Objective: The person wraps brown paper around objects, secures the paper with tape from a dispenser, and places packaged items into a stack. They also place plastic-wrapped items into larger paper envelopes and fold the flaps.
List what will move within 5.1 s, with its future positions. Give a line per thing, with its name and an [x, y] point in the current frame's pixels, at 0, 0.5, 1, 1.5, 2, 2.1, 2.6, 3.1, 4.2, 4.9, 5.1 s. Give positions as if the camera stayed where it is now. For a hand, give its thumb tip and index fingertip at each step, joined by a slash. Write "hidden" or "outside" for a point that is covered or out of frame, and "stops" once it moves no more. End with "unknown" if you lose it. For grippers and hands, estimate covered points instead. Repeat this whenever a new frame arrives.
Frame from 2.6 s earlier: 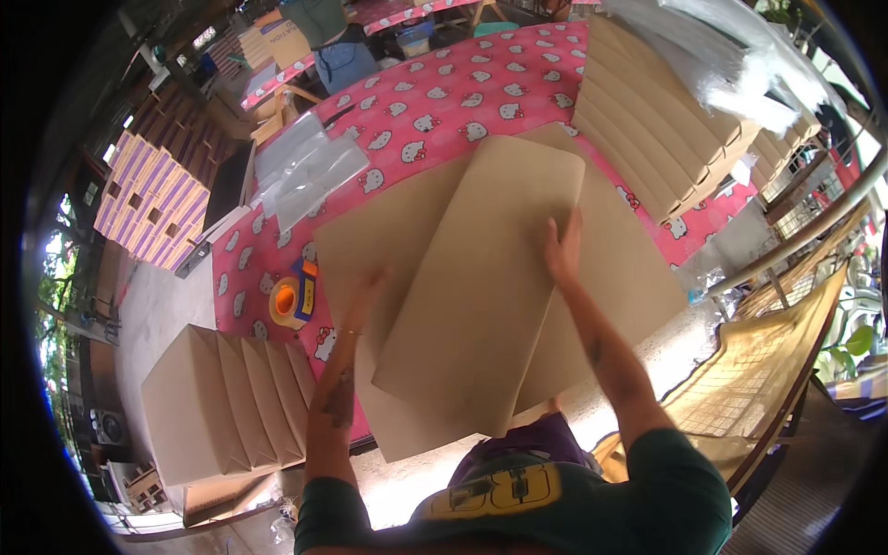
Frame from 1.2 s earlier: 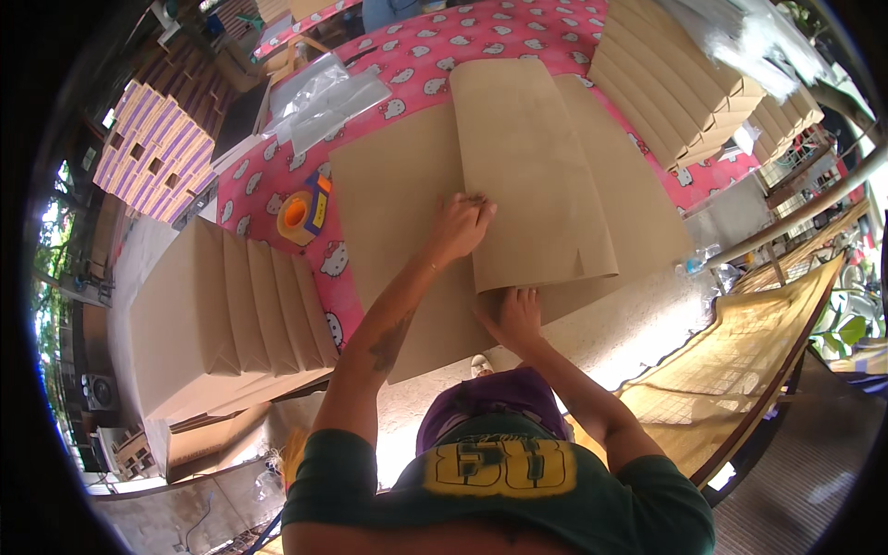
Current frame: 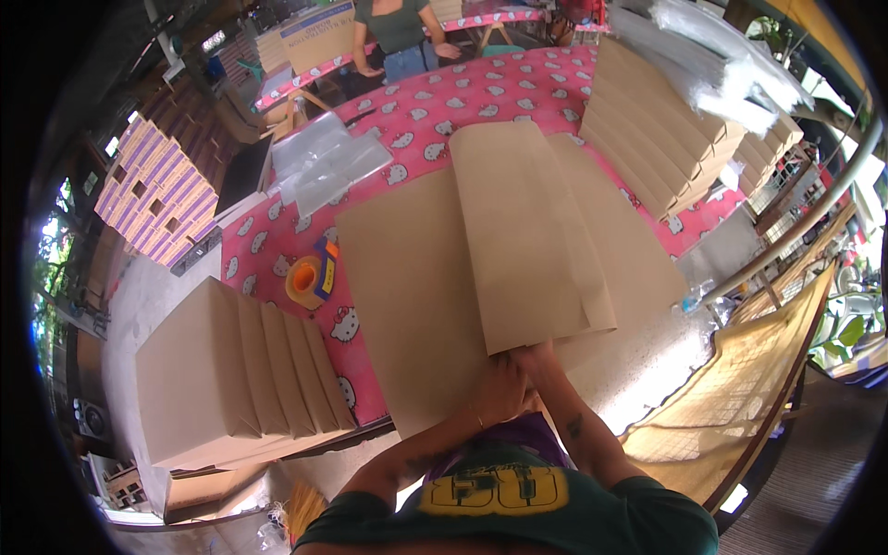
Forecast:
brown paper-wrapped package: [524, 233] [532, 226] [524, 224] [526, 212] [526, 214] [525, 215] [524, 212] [533, 215] [520, 214] stops
left hand: [533, 391]/[518, 354] [535, 379]/[523, 345] [510, 255]/[505, 247] [490, 319]/[491, 303] [503, 328]/[507, 309] [500, 330]/[502, 308] [502, 335]/[501, 311] [595, 360]/[574, 325] [565, 313]/[560, 295] [573, 333]/[570, 316] [578, 333]/[575, 320]
right hand: [537, 307]/[517, 302] [524, 299]/[509, 295] [476, 321]/[495, 304] [533, 307]/[539, 308] [536, 303]/[541, 294] [534, 303]/[539, 293] [529, 298]/[535, 285] [601, 275]/[578, 263] [571, 290]/[591, 243] [590, 271]/[577, 286] [584, 267]/[573, 281]

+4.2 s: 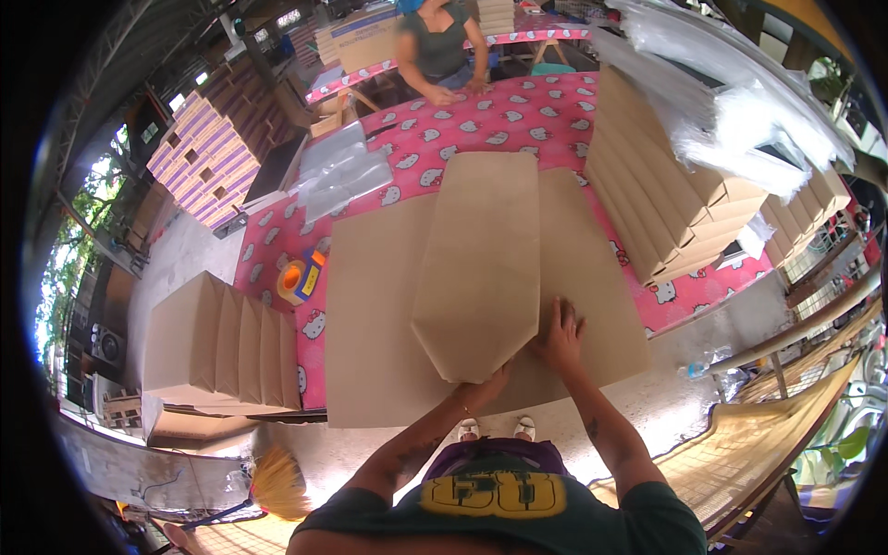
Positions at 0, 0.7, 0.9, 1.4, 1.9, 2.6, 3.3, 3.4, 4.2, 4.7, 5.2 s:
brown paper-wrapped package: [483, 257] [481, 258] [480, 258] [467, 258] [478, 257] [464, 253] [487, 252] [484, 254] [474, 259] [486, 250] [482, 255]
left hand: [506, 365]/[505, 346] [503, 388]/[506, 371] [506, 390]/[509, 376] [442, 386]/[449, 391] [439, 318]/[456, 329] [454, 401]/[456, 410] [478, 221]/[465, 197] [473, 235]/[462, 209] [450, 339]/[455, 292] [448, 332]/[458, 293] [441, 367]/[455, 338]
right hand: [524, 342]/[557, 298] [540, 330]/[532, 340] [535, 324]/[528, 334] [477, 367]/[469, 374] [430, 314]/[435, 300] [437, 306]/[438, 286] [479, 223]/[482, 201] [473, 236]/[477, 211] [474, 336]/[477, 291] [484, 361]/[477, 338] [484, 358]/[481, 337]

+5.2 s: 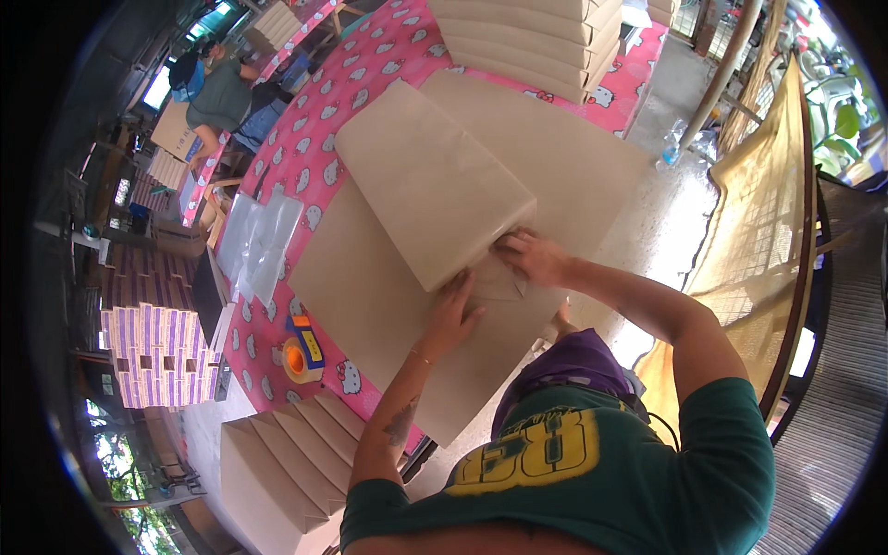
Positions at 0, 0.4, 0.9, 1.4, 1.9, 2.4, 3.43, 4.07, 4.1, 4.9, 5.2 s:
brown paper-wrapped package: [433, 183] [431, 185] [433, 183] [430, 172] [425, 166] [426, 180] [437, 177] [426, 186] [420, 191] [424, 177] [420, 172]
orange and blue tape dispenser: [302, 354] [302, 354] [302, 354] [302, 354] [302, 354] [299, 357] [464, 212] [342, 330] [334, 338] stops
left hand: [483, 306]/[472, 270] [480, 301]/[476, 271] [490, 261]/[486, 253] [476, 247]/[464, 251] [468, 240]/[454, 240] [320, 319]/[293, 325] [475, 204]/[476, 187] [361, 298]/[356, 295] [357, 294]/[352, 289] [429, 269]/[414, 262] [401, 244]/[388, 239]
right hand: [510, 266]/[492, 251] [517, 263]/[497, 249] [528, 246]/[502, 238] [498, 237]/[494, 221] [491, 234]/[496, 200] [493, 232]/[517, 186] [485, 231]/[531, 186] [483, 233]/[505, 189] [485, 231]/[508, 187] [500, 228]/[517, 189] [506, 184]/[507, 163]

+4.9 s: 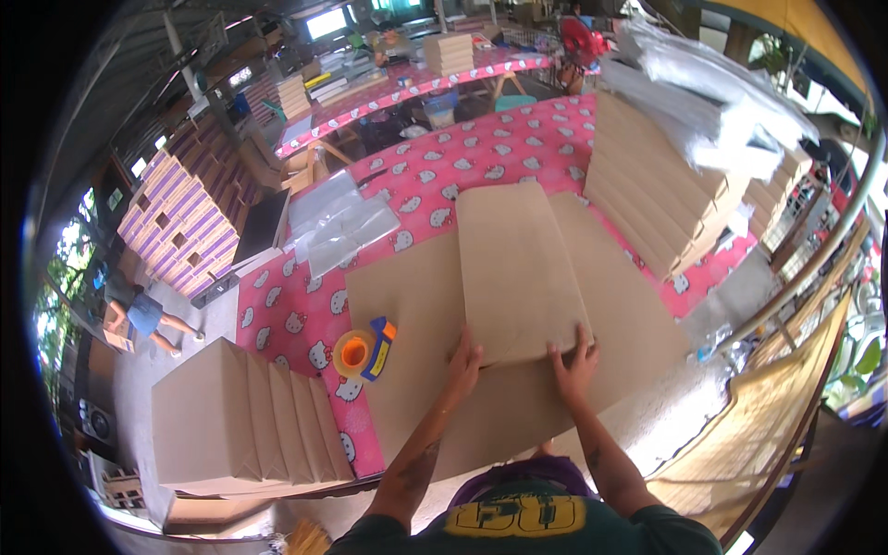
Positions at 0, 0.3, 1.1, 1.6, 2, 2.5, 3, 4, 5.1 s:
left hand: [479, 347]/[466, 333] [472, 314]/[460, 302] [506, 279]/[484, 262] [465, 313]/[459, 322] [455, 258]/[449, 270] [464, 320]/[461, 335] [453, 253]/[451, 265] [458, 241]/[454, 249] [454, 247]/[451, 257]
right hand: [552, 347]/[581, 325] [574, 316]/[584, 300] [518, 287]/[523, 259] [573, 291]/[574, 282] [558, 241]/[558, 238] [571, 280]/[569, 272] [553, 237]/[553, 234] [551, 226]/[551, 223] [555, 244]/[556, 250]

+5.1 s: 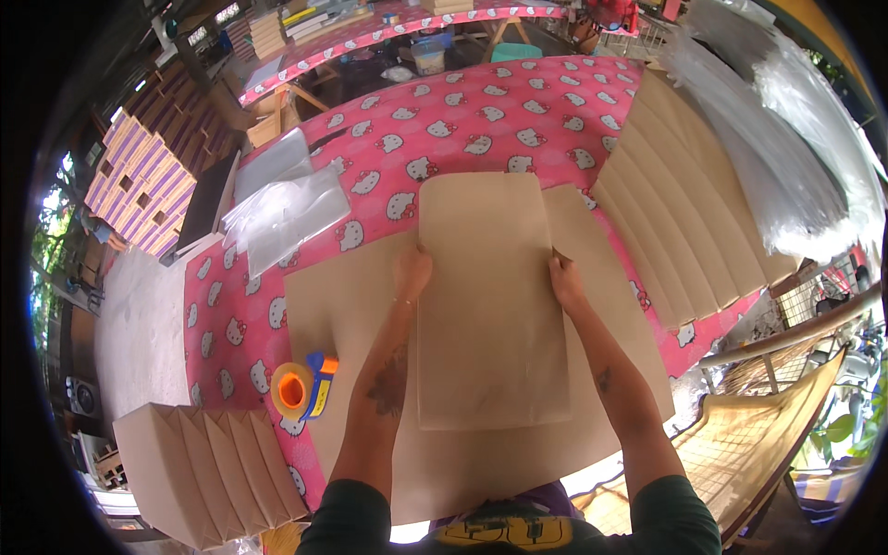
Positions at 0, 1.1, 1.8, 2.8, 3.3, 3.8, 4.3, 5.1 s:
brown paper-wrapped package: [490, 297] [493, 297] [491, 294] [486, 264] [481, 328] [397, 412] [270, 449] [505, 347]
left hand: [423, 248]/[419, 257] [424, 366]/[421, 375] [429, 226]/[426, 235] [289, 300]/[324, 276] [302, 298]/[332, 271] [300, 438]/[254, 395] outside/[231, 543] [406, 372]/[409, 341]
right hand: [551, 260]/[551, 263] [568, 339]/[564, 329] [549, 218]/[547, 218] [709, 320]/[637, 238] [674, 288]/[624, 243] [557, 420]/[505, 318] [353, 348]/[323, 301] [579, 350]/[575, 316]

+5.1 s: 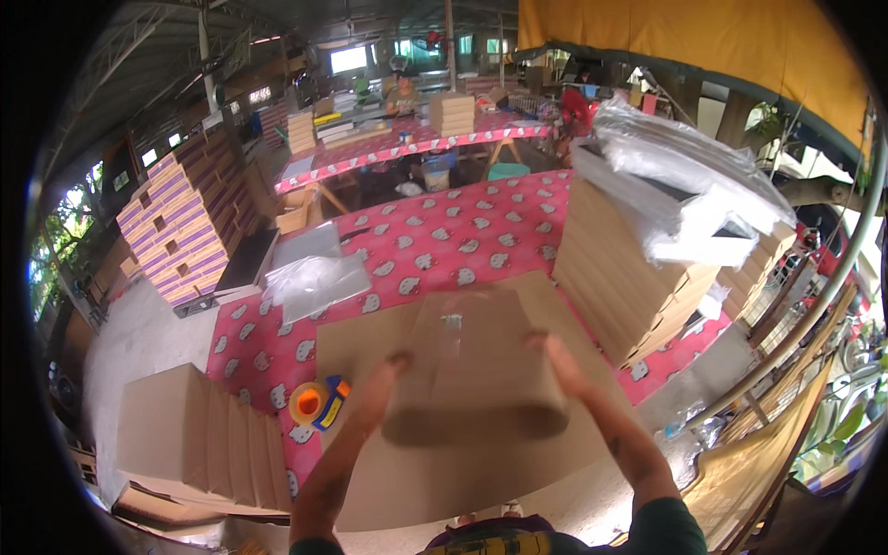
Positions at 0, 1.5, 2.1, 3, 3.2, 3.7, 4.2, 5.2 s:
brown paper-wrapped package: [472, 364] [486, 386] [475, 385] [460, 383] [495, 383] [486, 388] [473, 378] [475, 376]
left hand: [401, 378]/[405, 358] [430, 411]/[427, 391] [432, 471]/[442, 459] [424, 489]/[422, 464] [455, 505]/[452, 478] [528, 491]/[521, 470] [493, 485]/[485, 472] [503, 473]/[501, 462]
right hand: [528, 368]/[522, 342] [457, 468]/[469, 447] [463, 463]/[475, 441] [449, 464]/[449, 441] [468, 477]/[464, 454] [491, 469]/[474, 451] [518, 443]/[505, 421] [521, 449]/[548, 414]

